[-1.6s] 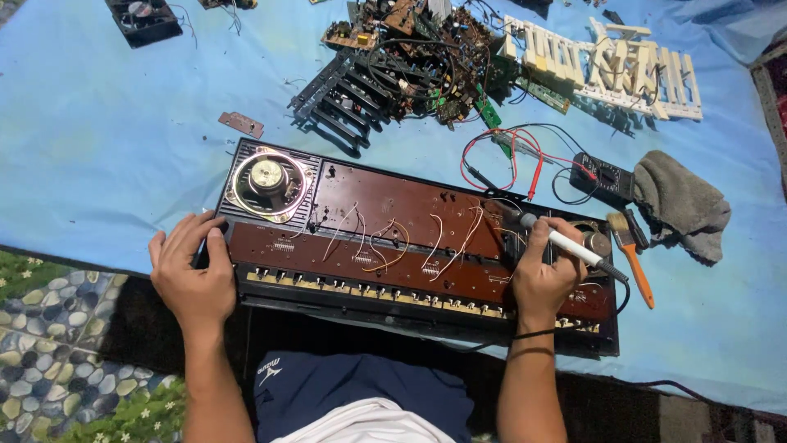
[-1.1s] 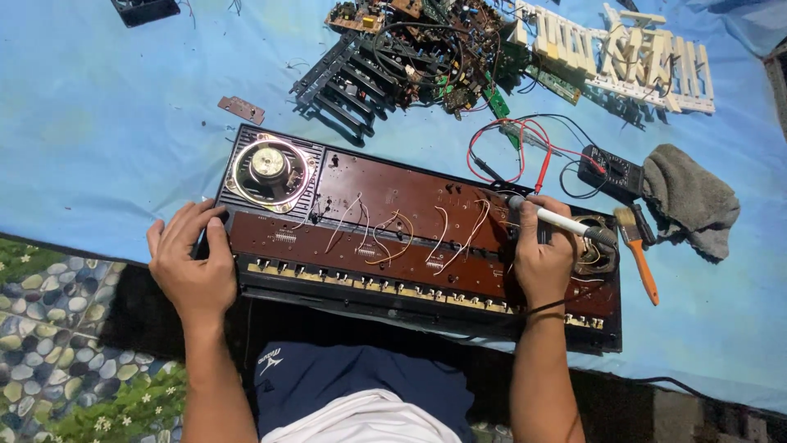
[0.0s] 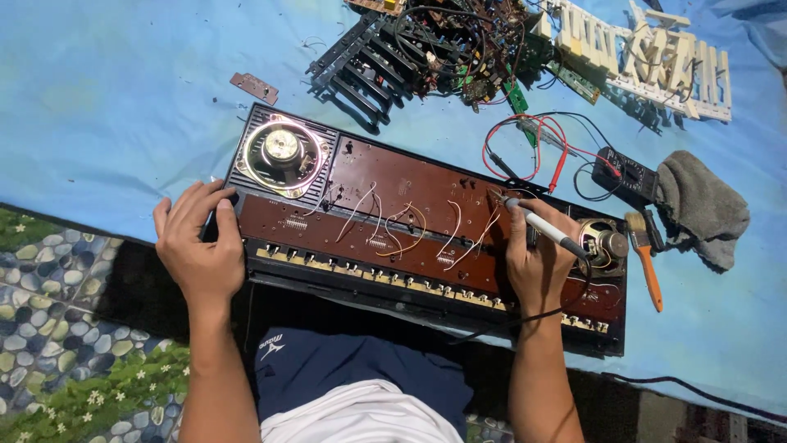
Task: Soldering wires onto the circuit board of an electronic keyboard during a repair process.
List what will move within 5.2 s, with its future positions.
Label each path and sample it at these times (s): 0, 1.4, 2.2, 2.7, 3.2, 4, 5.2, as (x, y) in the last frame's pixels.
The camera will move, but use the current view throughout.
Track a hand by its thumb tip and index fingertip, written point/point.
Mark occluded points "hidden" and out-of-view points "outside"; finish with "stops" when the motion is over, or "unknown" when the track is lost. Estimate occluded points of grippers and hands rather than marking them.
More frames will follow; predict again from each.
left hand: (227, 201)/(238, 193) (218, 200)/(229, 194) (214, 201)/(225, 192) (215, 202)/(226, 195) (210, 210)/(218, 199) (212, 209)/(218, 195) (205, 209)/(212, 196)

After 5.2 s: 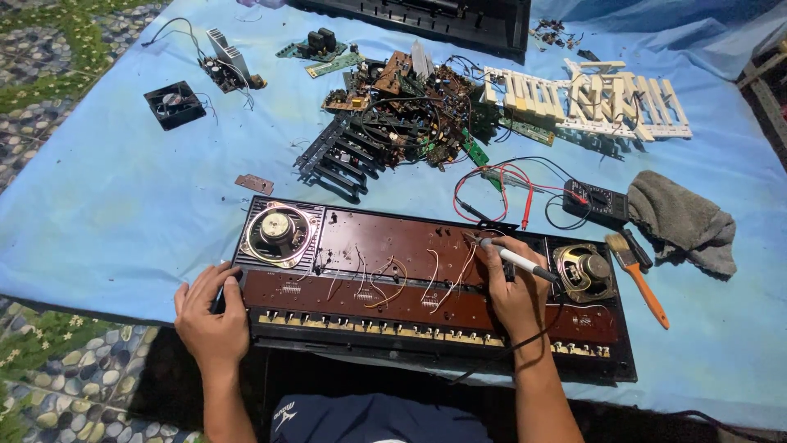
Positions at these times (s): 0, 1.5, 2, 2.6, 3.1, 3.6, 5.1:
white-handled soldering iron: (508, 255) (511, 257) (510, 257) (516, 262) (524, 269) (544, 333) (541, 357)
left hand: (231, 283)/(237, 272) (232, 283)/(237, 272) (232, 285)/(237, 274) (237, 284)/(245, 277) (241, 286)/(250, 279) (240, 292)/(246, 283) (243, 294)/(248, 287)
right hand: (487, 248)/(494, 244) (488, 249)/(494, 244) (489, 251)/(496, 245) (493, 252)/(499, 250) (496, 257)/(504, 255) (514, 317)/(521, 307) (512, 342)/(519, 333)

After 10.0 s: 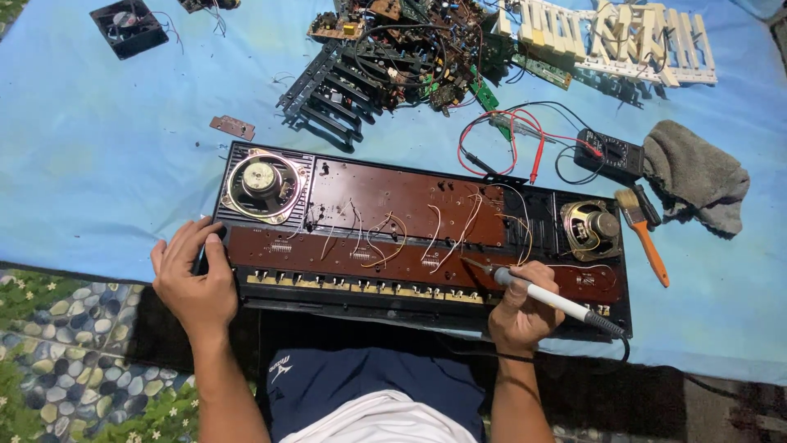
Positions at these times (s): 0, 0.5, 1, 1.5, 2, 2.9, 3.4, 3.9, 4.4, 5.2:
white-handled soldering iron: (540, 295) (540, 293) (538, 292) (538, 291) (538, 291) (559, 252) (541, 236) (537, 232) stops
right hand: (515, 280)/(516, 272) (517, 279)/(516, 270) (515, 278)/(514, 269) (515, 277)/(514, 270) (516, 277)/(514, 271) (539, 232)/(541, 230) (520, 218)/(525, 210) (519, 214)/(520, 206) (517, 213)/(520, 206) (513, 213)/(528, 212)

